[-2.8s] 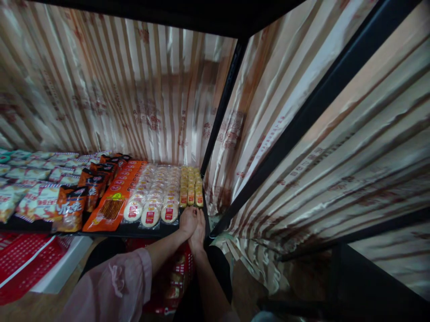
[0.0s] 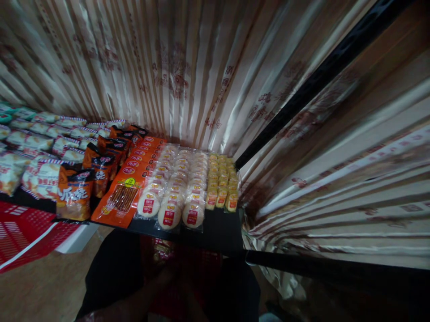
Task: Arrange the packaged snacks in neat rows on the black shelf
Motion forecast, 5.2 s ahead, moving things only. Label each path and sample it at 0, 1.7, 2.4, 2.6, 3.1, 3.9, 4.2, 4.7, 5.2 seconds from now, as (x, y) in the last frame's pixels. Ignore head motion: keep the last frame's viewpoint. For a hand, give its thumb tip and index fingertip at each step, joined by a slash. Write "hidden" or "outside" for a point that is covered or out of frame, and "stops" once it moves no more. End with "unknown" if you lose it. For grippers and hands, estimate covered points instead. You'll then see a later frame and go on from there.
small yellow snack packet: hidden (175, 268) (183, 271) (188, 276) (196, 292) (204, 273) (202, 268) (213, 249) (220, 229)

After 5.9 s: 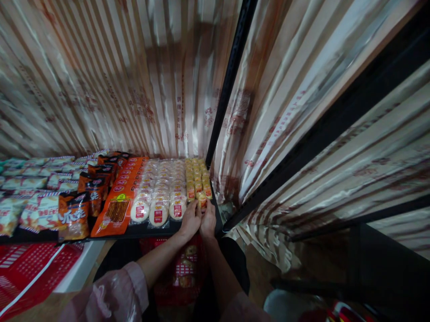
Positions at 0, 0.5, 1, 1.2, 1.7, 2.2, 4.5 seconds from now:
left hand: (199, 209)/(201, 202) (199, 207)/(199, 198) (198, 208)/(199, 198) (198, 208)/(199, 197) (199, 209)/(200, 199) (198, 219)/(202, 212) unknown
right hand: (203, 209)/(206, 198) (203, 208)/(206, 196) (203, 210)/(206, 194) (202, 209)/(205, 195) (203, 210)/(203, 197) (201, 218)/(198, 207) unknown

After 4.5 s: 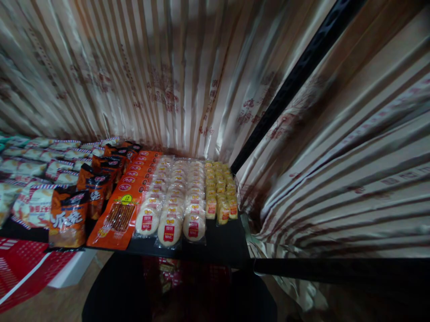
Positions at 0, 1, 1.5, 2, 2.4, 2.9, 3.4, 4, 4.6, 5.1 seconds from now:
small yellow snack packet: hidden hidden (181, 286) (185, 290) (190, 280) (198, 289) (212, 288) (220, 253) (217, 232) (213, 223)

